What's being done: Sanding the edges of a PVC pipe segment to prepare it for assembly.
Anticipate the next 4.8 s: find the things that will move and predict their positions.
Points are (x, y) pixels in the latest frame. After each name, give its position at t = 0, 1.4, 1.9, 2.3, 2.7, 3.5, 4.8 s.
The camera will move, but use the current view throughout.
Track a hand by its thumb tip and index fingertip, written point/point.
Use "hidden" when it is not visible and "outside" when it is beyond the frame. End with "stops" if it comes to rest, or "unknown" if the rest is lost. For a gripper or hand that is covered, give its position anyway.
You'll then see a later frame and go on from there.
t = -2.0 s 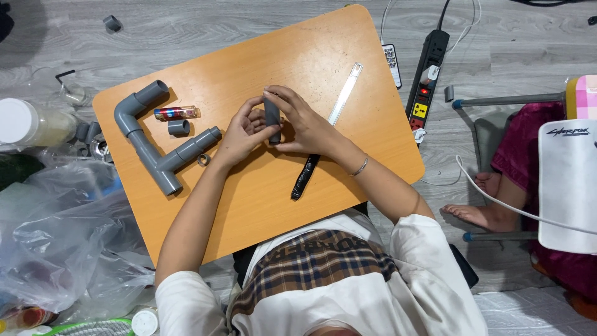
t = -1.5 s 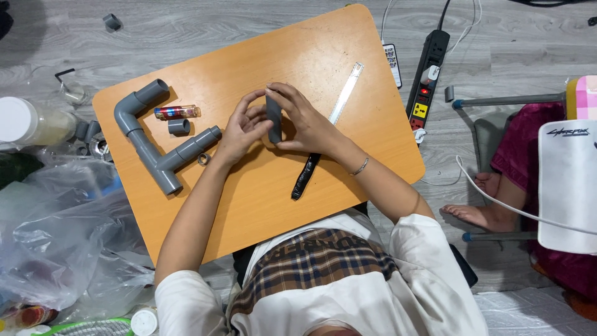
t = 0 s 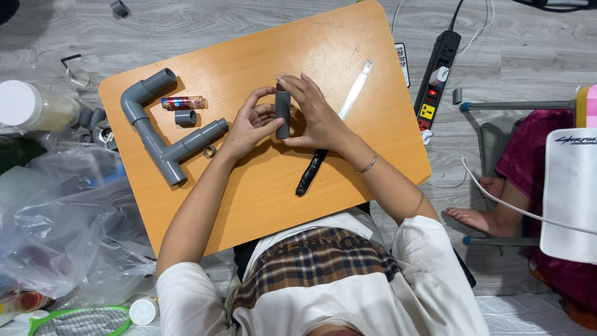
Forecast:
short gray PVC pipe segment: (283, 114) (282, 111) (283, 113) (276, 102) (277, 107) (281, 112) (283, 111)
rolled dark red sandpaper: hidden hidden hidden (272, 77) (273, 79) (281, 87) (282, 87)
left hand: (283, 123)/(276, 88) (282, 117)/(273, 81) (282, 119)/(274, 82) (275, 111)/(266, 77) (276, 112)/(268, 77) (281, 119)/(275, 81) (282, 124)/(276, 79)
right hand: (278, 138)/(278, 82) (278, 138)/(276, 81) (277, 141)/(279, 76) (275, 130)/(282, 76) (275, 144)/(280, 74) (280, 117)/(278, 78) (282, 110)/(281, 75)

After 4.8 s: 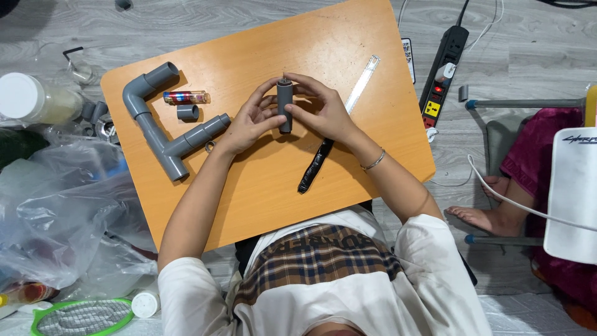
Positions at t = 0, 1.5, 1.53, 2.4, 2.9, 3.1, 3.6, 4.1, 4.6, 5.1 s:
saw blade with black taped handle: (339, 124) (339, 124) (339, 124) (339, 124) (339, 124) (339, 124) (339, 124) (339, 124) (350, 113) (354, 114)
left hand: (284, 119)/(278, 73) (277, 110)/(281, 79) (278, 110)/(281, 78) (281, 108)/(282, 77) (278, 105)/(274, 75) (279, 105)/(274, 73) (278, 104)/(273, 74) (278, 102)/(268, 74) (276, 101)/(269, 77) (280, 109)/(282, 89)
right hand: (285, 105)/(284, 69) (277, 117)/(282, 66) (277, 116)/(282, 66) (289, 109)/(282, 69) (276, 139)/(277, 76) (279, 137)/(278, 74) (280, 138)/(276, 76) (276, 143)/(281, 64) (295, 100)/(313, 38) (269, 141)/(273, 80)

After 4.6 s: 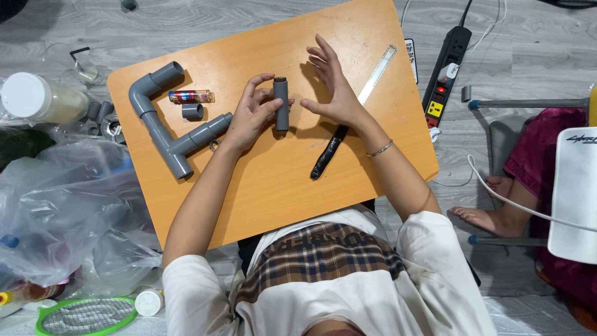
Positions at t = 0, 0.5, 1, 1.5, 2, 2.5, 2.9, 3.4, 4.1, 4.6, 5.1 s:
short gray PVC pipe segment: (281, 106) (283, 112) (285, 110) (287, 109) (306, 79) (314, 75) (317, 72) (301, 90) (293, 115) (291, 106) (304, 82)
left hand: (280, 100)/(274, 77) (284, 108)/(286, 89) (292, 120)/(289, 88) (299, 137)/(300, 110) (278, 103)/(277, 78) (273, 96)/(278, 78) (273, 98)/(277, 78) (273, 99)/(277, 78) (281, 95)/(313, 106) (248, 92)/(290, 90) (255, 95)/(263, 78)
right hand: (299, 99)/(318, 38) (273, 140)/(278, 79) (281, 135)/(283, 78) (283, 139)/(284, 78) (293, 111)/(313, 46) (303, 98)/(321, 47) (301, 105)/(323, 39) (292, 123)/(299, 61) (284, 155)/(295, 72) (278, 146)/(295, 68) (295, 103)/(306, 61)

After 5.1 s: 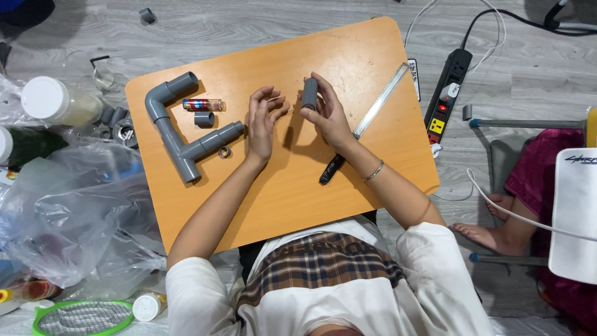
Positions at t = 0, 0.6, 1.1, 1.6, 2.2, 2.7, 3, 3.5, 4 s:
short gray PVC pipe segment: (310, 93) (313, 92) (288, 123) (297, 112) (318, 88) (292, 116) (290, 141) (329, 121) (322, 135)
right hand: (301, 113)/(313, 74) (304, 109)/(317, 72) (283, 145)/(282, 98) (293, 132)/(293, 92) (303, 108)/(327, 69) (282, 142)/(294, 93) (294, 165)/(276, 119) (346, 141)/(309, 106) (341, 153)/(300, 124)

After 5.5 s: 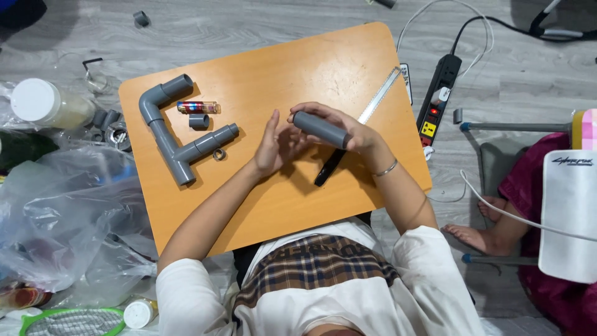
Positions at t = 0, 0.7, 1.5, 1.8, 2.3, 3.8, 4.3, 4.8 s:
short gray PVC pipe segment: (321, 130) (300, 124) (314, 103) (297, 112) (314, 101) (308, 110) (295, 121) (299, 119)
left hand: (277, 111)/(305, 126) (258, 103)/(307, 113) (249, 96)/(302, 103) (252, 92)/(292, 112) (253, 99)/(304, 109) (249, 101)/(282, 102) (294, 135)/(309, 127) (294, 136)/(307, 126)
right hand: (357, 150)/(295, 108) (317, 146)/(286, 97) (313, 133)/(315, 71) (293, 145)/(296, 82) (298, 135)/(320, 68) (293, 144)/(316, 73) (284, 147)/(300, 88) (285, 144)/(316, 84)

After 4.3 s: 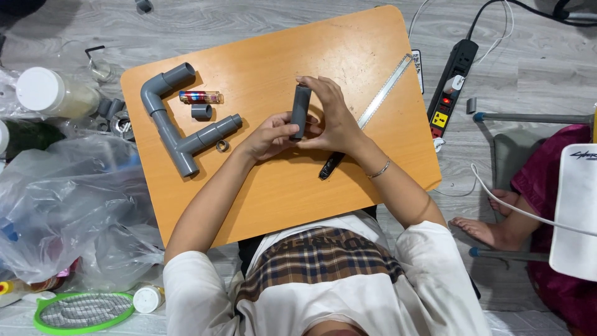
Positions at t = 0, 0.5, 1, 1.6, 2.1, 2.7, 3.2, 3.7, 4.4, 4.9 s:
short gray PVC pipe segment: (299, 112) (304, 110) (303, 111) (305, 112) (299, 115) (278, 100) (277, 101) (277, 96) (282, 100) (285, 107)
rolled dark red sandpaper: (303, 85) (311, 82) (311, 83) (313, 84) (308, 98) (304, 112) (303, 104) (312, 94) (346, 93) (317, 97)
left hand: (298, 127)/(314, 118) (298, 128)/(312, 118) (297, 128)/(312, 118) (288, 110)/(307, 102) (297, 129)/(307, 109) (285, 105)/(283, 93) (283, 105)/(282, 93) (278, 100)/(284, 86) (276, 97)/(280, 91) (285, 104)/(280, 101)
right hand: (289, 140)/(305, 78) (289, 136)/(321, 73) (291, 137)/(318, 75) (290, 140)/(319, 79) (288, 142)/(300, 85) (295, 120)/(310, 92) (301, 112)/(305, 98) (320, 94)/(329, 87) (349, 82)/(344, 71) (322, 97)/(318, 80)

